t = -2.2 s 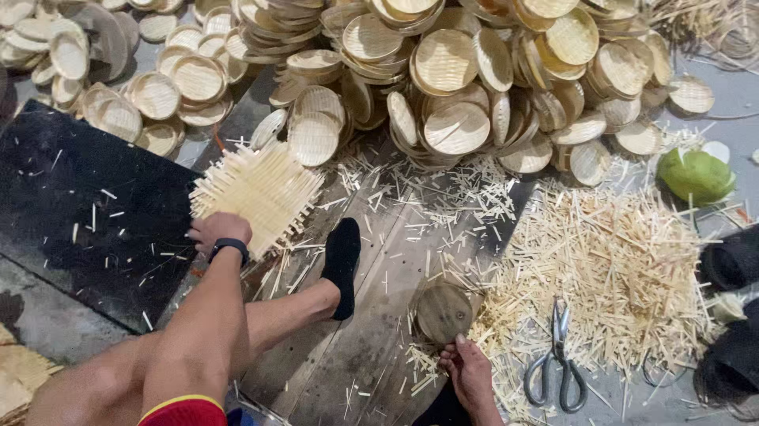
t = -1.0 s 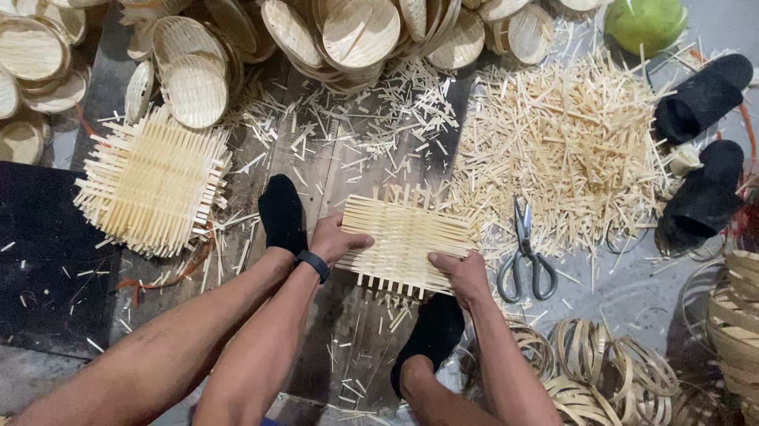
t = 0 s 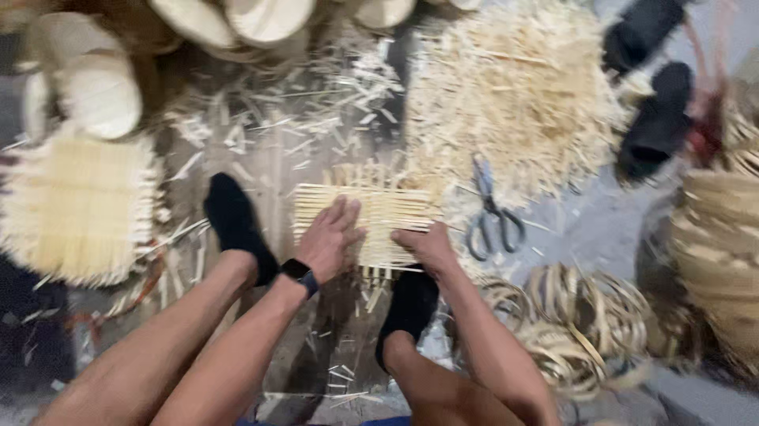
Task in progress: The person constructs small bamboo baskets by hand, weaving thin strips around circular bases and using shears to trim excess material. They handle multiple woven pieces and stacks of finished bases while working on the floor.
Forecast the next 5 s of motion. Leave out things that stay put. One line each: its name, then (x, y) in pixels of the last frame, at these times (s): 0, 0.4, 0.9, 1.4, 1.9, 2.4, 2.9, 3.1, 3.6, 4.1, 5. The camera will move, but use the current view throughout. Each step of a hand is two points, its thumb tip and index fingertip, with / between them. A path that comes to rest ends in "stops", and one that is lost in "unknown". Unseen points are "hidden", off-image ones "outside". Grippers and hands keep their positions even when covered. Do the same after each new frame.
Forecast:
thin bamboo ring: hidden hidden (619, 275) (475, 211) (396, 238) (384, 314) (395, 274) (394, 265) (372, 261) (374, 250) (374, 227)
left hand: (349, 253)/(365, 229) (350, 255)/(365, 228) (349, 256)/(363, 223) (440, 227)/(454, 216) (380, 212)/(372, 246) (358, 188)/(369, 251) (367, 203)/(373, 223) (377, 202)/(375, 223) (353, 196)/(346, 215) (354, 197)/(354, 212) (339, 220)/(340, 215)
right hand: (393, 236)/(395, 223) (509, 245)/(512, 240) (614, 298)/(614, 293) (497, 247)/(478, 240) (409, 252)/(413, 238) (377, 257)/(376, 246) (432, 224)/(416, 239) (431, 212)/(418, 243) (410, 201)/(407, 234) (413, 194)/(416, 231) (403, 222)/(409, 210)

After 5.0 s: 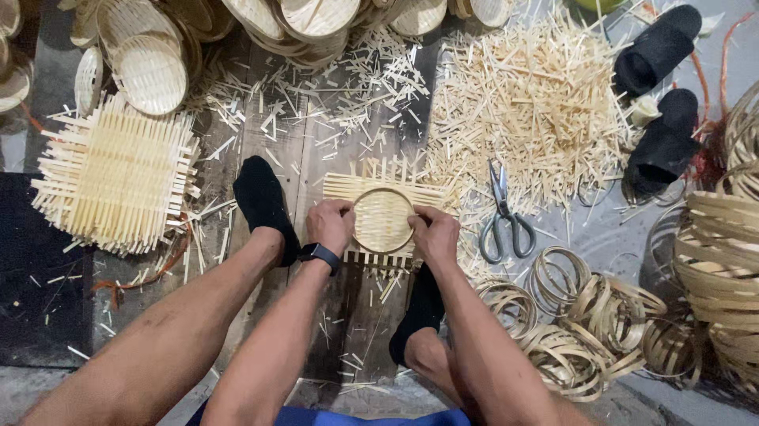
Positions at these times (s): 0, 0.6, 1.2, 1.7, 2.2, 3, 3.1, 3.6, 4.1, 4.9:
woven bamboo mat: (384, 217) (384, 217) (384, 217) (390, 204) (388, 207) (385, 212) (385, 216) (385, 228) (364, 240) (402, 211)
thin bamboo ring: (383, 220) (380, 215) (381, 214) (386, 208) (383, 214) (382, 216) (382, 218) (375, 213) (368, 227) (390, 216)
round wooden mold with handle: hidden hidden hidden hidden hidden hidden hidden hidden (366, 225) (390, 213)
metal shears: (503, 212) (503, 212) (503, 212) (503, 212) (503, 212) (503, 212) (503, 212) (503, 212) (486, 225) (460, 253)
left hand: (350, 211)/(351, 205) (349, 212)/(348, 201) (353, 194)/(347, 195) (388, 187)/(389, 171) (391, 185)/(377, 193) (369, 187)/(365, 191) (371, 186)/(367, 193) (373, 231)/(380, 218) (383, 239)/(386, 210) (407, 220)/(390, 201)
right hand: (412, 217)/(418, 206) (411, 211)/(414, 203) (409, 211)/(412, 206) (382, 232)/(375, 250) (402, 226)/(397, 237) (405, 202)/(406, 208) (403, 205)/(405, 211) (517, 233)/(525, 226) (478, 250)/(495, 237) (456, 273)/(473, 256)

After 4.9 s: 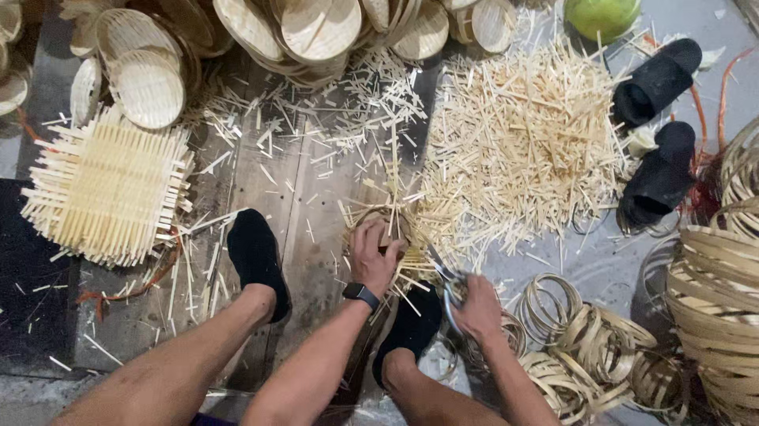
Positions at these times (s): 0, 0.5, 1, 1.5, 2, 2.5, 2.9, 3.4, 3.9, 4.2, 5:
metal shears: (451, 279) (441, 258) (442, 250) (443, 242) (437, 232) (442, 237) (435, 232) (441, 244) (436, 243) (439, 242) (489, 234)
left hand: (399, 242)/(382, 222) (398, 238)/(382, 218) (395, 234)/(389, 216) (406, 240)/(412, 225) (396, 249)/(409, 226) (388, 250)/(398, 222) (396, 249)/(399, 222) (381, 247)/(392, 224) (391, 253)/(398, 233) (386, 250)/(396, 230) (372, 230)/(357, 215)
right hand: (449, 296)/(467, 280) (454, 267)/(461, 263) (424, 248)/(442, 241) (456, 255)/(465, 235) (451, 252)/(471, 245) (447, 254)/(474, 249) (444, 250)/(462, 243) (454, 254)/(471, 245) (450, 259)/(468, 242) (448, 258)/(468, 244) (476, 265)/(491, 253)

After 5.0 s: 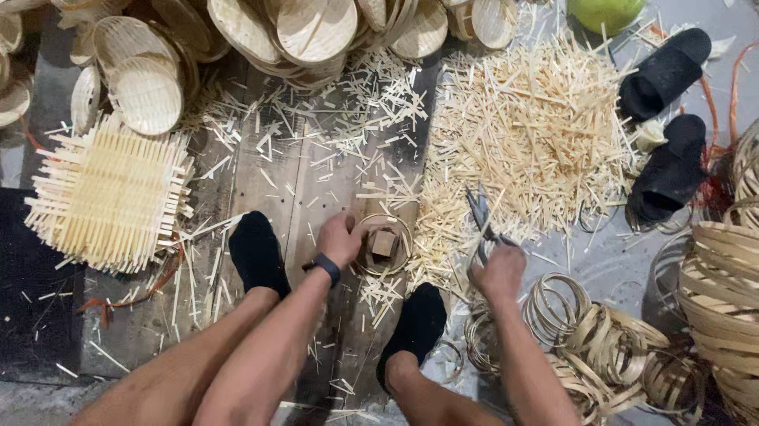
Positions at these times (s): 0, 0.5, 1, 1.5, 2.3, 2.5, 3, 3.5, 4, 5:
woven bamboo mat: (381, 245) (387, 248) (382, 252) (390, 252) (388, 255) (380, 248) (382, 247) (414, 134) hidden hidden
thin bamboo ring: (381, 245) (387, 248) (382, 252) (390, 251) (388, 253) (380, 246) (382, 247) (414, 134) hidden hidden
round wooden mold with handle: (383, 245) (388, 247) (385, 249) (392, 269) (385, 275) (385, 265) (390, 266) (421, 271) (392, 251) (369, 238)
woven bamboo mat: (111, 194) (111, 194) (111, 194) (111, 194) (111, 194) (111, 194) (111, 194) (111, 194) (111, 194) (85, 177)
left hand: (369, 227)/(355, 212) (366, 235)/(360, 230) (368, 264)/(374, 258) (371, 262)/(375, 244) (377, 246)/(379, 239) (374, 238)/(373, 233) (371, 234)/(376, 236) (375, 97)/(378, 120) (391, 229)/(386, 231) (69, 214)/(69, 216)
right hand: (476, 261)/(491, 249) (412, 241)/(415, 244) (404, 262)/(405, 268) (416, 259)/(415, 242) (404, 262)/(404, 244) (386, 270)/(402, 246) (386, 269)/(395, 264) (441, 271)/(424, 282) (428, 253)/(405, 246) (401, 252)/(394, 264)

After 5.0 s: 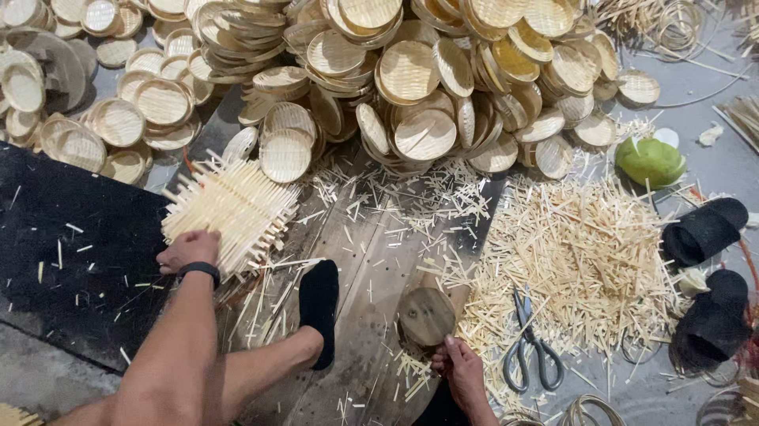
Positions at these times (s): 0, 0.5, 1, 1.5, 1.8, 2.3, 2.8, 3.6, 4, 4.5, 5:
woven bamboo mat: (231, 211) (323, 201) (436, 310) (433, 306) (432, 304) (422, 303) (427, 290) (475, 305) stops
thin bamboo ring: hidden hidden hidden hidden hidden hidden (621, 418) (548, 380) (511, 389) (501, 387) (472, 322)
left hand: (211, 234)/(208, 235) (278, 210)/(278, 209) (405, 299)/(399, 290) (407, 302)/(403, 282) (408, 295)/(391, 269) (414, 339)/(415, 340) (418, 332)/(418, 340) (517, 319)/(526, 320) (519, 272)/(517, 323) (479, 268)/(491, 317) (447, 256)/(448, 272)
right hand: (452, 338)/(442, 349) (468, 329)/(453, 329) (472, 323)/(464, 322) (461, 326)/(465, 320) (457, 324)/(462, 322) (456, 322)/(460, 323) (587, 398)/(607, 398) (568, 347)/(582, 337) (508, 337)/(513, 321) (493, 331)/(500, 320) (530, 297)/(503, 299)

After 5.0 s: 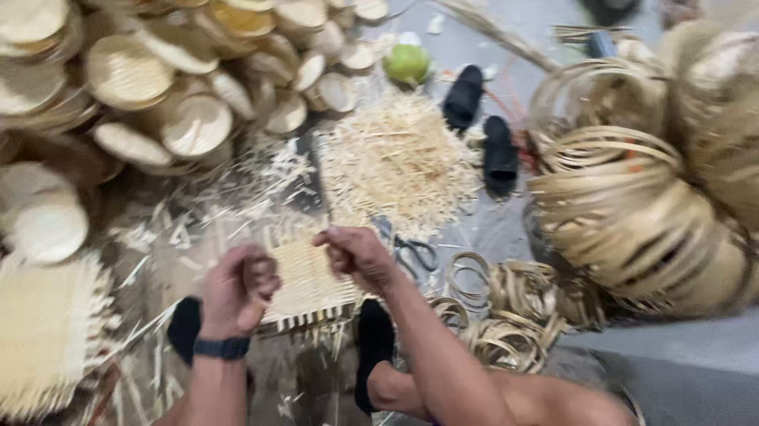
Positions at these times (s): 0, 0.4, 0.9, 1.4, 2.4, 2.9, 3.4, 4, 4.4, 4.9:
woven bamboo mat: (302, 276) (302, 276) (302, 276) (302, 276) (302, 276) (302, 276) (308, 267) (310, 266) (317, 272) (316, 282)
thin bamboo ring: (302, 284) (309, 285) (309, 275) (318, 283) (320, 282) (320, 285) (324, 279) (323, 279) (328, 283) (326, 285)
left hand: (245, 242)/(255, 256) (280, 248)/(276, 265) (278, 256)/(276, 260) (289, 287)/(283, 283) (293, 286)/(287, 282) (293, 288)/(286, 284) (317, 255)/(317, 252) (317, 257)/(315, 261) (316, 259)/(303, 260) (303, 271)/(295, 270)
right hand: (332, 231)/(317, 246) (329, 236)/(338, 260) (337, 258)/(338, 258) (344, 273)/(348, 265) (343, 270)/(346, 265) (345, 272)/(349, 267) (325, 306)/(325, 318) (336, 258)/(344, 266) (327, 252)/(338, 264) (332, 247)/(340, 251)

